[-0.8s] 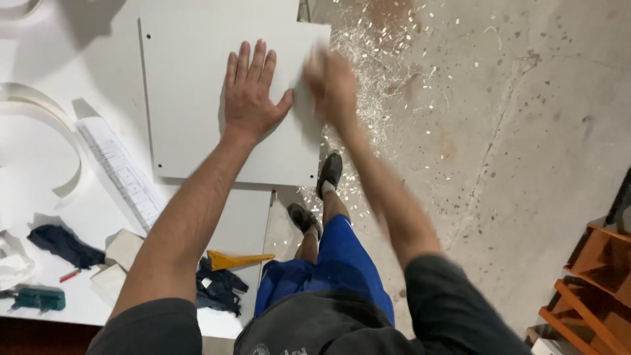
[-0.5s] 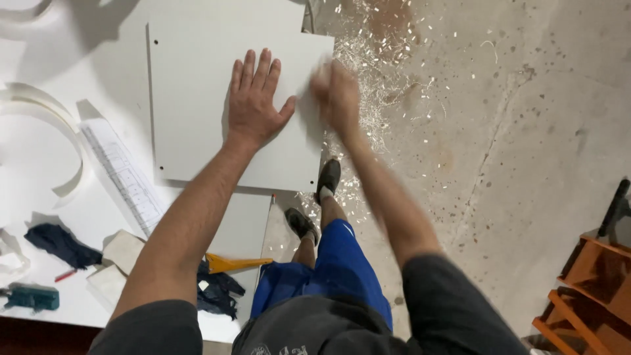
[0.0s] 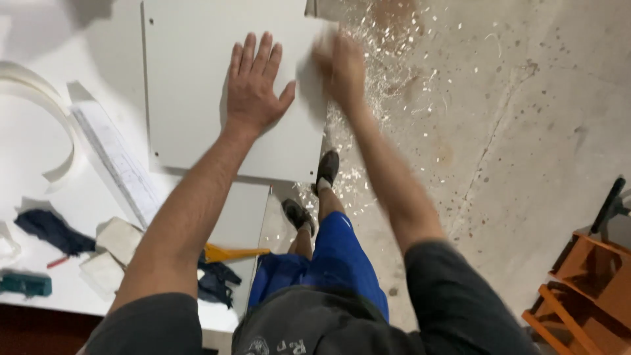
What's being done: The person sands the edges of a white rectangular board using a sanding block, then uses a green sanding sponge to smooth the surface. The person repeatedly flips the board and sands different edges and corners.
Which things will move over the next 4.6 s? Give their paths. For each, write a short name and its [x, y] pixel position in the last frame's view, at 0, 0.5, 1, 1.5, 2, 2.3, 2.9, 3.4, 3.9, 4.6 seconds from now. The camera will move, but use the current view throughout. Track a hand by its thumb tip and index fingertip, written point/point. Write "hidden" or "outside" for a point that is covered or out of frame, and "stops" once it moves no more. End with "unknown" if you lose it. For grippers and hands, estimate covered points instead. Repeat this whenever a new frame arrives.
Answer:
small sanding block: [322, 51] [313, 115] [304, 169] [299, 166] [287, 210] [241, 196] [240, 203] stops
left hand: [292, 83]/[280, 46] [290, 82]/[278, 46] [291, 80]/[280, 45] [287, 80]/[279, 46] [284, 80]/[277, 47] [283, 79]/[275, 47] [282, 77]/[276, 46] [285, 81]/[279, 49] [282, 84]/[276, 53] [280, 78]/[274, 46]
right hand: [333, 59]/[328, 52] [302, 138]/[306, 127] [302, 163]/[303, 163] [304, 157]/[302, 150] [284, 211]/[275, 208] [223, 211]/[213, 214] [270, 194]/[273, 176] [321, 30]/[346, 3] [322, 92]/[316, 110] [309, 178]/[312, 178]

